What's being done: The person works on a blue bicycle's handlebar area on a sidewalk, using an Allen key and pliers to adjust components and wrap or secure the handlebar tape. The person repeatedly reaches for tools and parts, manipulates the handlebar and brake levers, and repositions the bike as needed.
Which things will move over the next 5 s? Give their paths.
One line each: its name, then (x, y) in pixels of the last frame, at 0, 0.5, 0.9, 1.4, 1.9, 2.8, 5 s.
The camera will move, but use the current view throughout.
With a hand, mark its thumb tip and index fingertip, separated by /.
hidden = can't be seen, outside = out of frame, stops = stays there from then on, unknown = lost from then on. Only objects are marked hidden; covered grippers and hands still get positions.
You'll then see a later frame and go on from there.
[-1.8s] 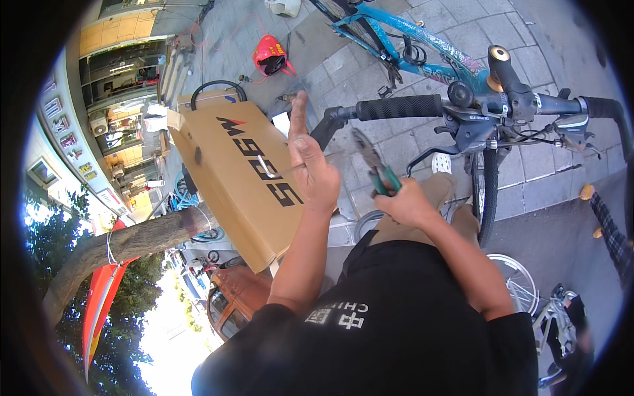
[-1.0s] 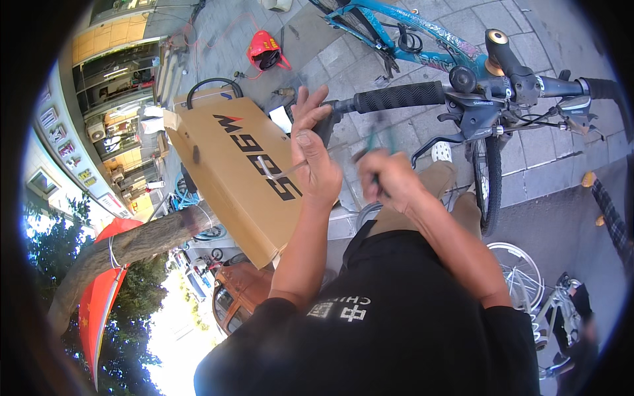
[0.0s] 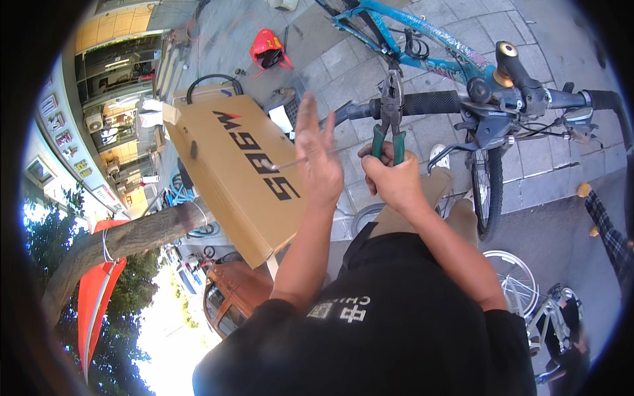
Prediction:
blue bicycle: (454, 59) (441, 57) (447, 68) (448, 107) (432, 51) (464, 47) (469, 52)
green-handled pliers: (390, 119) (427, 161) (468, 188) (458, 185) (447, 171) (426, 147) (417, 130)
silver Allen key: (287, 164) (347, 113) (362, 109) (406, 154) (501, 189) (524, 213) (585, 80)
black handlebar bar end: (329, 121) (356, 123) (374, 132) (422, 169) (487, 204) (490, 209) hidden
left hand: (297, 133)/(304, 100) (362, 118)/(362, 107) (371, 128)/(371, 128) (432, 185)/(413, 178) (487, 230)/(473, 210) (505, 245)/(488, 224) (574, 90)/(567, 79)
right hand: (367, 165)/(363, 165) (420, 187)/(419, 182) (459, 225)/(463, 226) (452, 234)/(463, 233) (443, 196)/(452, 182) (423, 162)/(433, 154) (556, 140)/(535, 149)

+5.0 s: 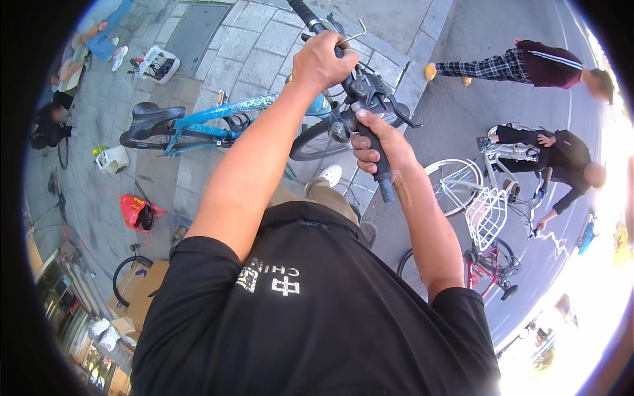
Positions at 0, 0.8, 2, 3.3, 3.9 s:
blue bicycle: (266, 111) (242, 118) (255, 125) stops
silver Allen key: (353, 36) (343, 31) (354, 97) (356, 100) (358, 102)
left hand: (349, 55)/(340, 50) (344, 39)/(341, 32) (352, 100)/(356, 96) (356, 106)/(353, 97) (365, 109)/(362, 103)
right hand: (360, 112)/(353, 131) (381, 129)/(394, 129) (397, 110)/(400, 114) (393, 114)/(397, 120) (391, 117)/(396, 124)

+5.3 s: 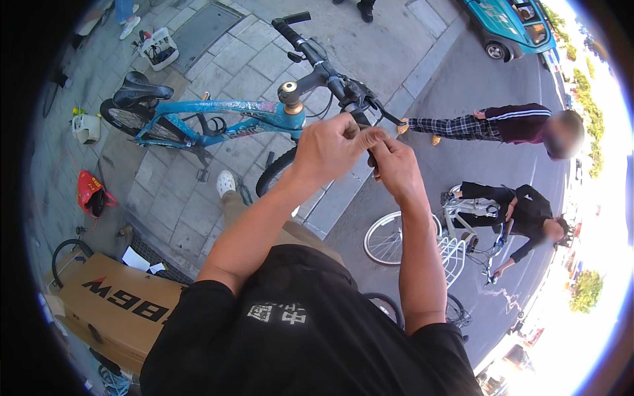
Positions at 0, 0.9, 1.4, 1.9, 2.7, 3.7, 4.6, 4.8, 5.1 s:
blue bicycle: (248, 115) (244, 114) (237, 118) (230, 121) (230, 121) (245, 118) (222, 117) (240, 114) (244, 116)
silver Allen key: (361, 126) (334, 109) (305, 95) (333, 124) (346, 126) (326, 84) (340, 43) (342, 43) (322, 33)
left hand: (380, 130)/(353, 139) (327, 127)/(334, 115) (322, 133)/(327, 127) (337, 128)/(335, 124) (341, 123)/(339, 123) (334, 102)/(335, 117) (330, 60)/(319, 62) (343, 59)/(330, 63) (326, 49)/(314, 55)
right hand: (371, 138)/(367, 152) (369, 139)/(367, 152) (374, 138)/(369, 152) (374, 138)/(371, 154) (373, 137)/(371, 156) (368, 145)/(367, 155) (369, 122)/(375, 140) (375, 88)/(382, 101) (345, 79)/(349, 105)

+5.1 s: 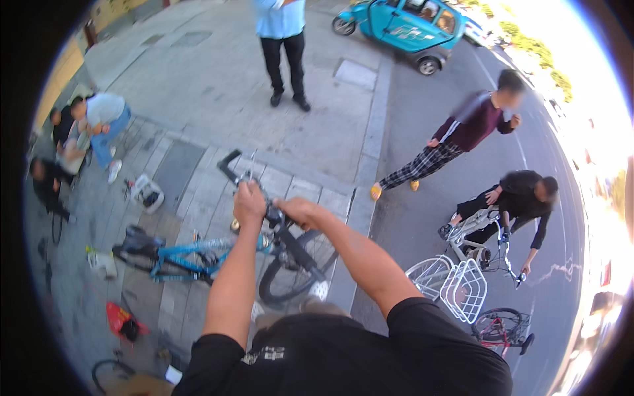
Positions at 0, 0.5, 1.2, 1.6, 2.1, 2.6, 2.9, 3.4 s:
right hand: (278, 198)/(291, 216) (288, 206)/(288, 228) (278, 204)/(274, 219) (285, 207)/(281, 225) (285, 210)/(284, 230) (283, 212)/(293, 228) (288, 213)/(283, 232) (287, 212)/(279, 228)

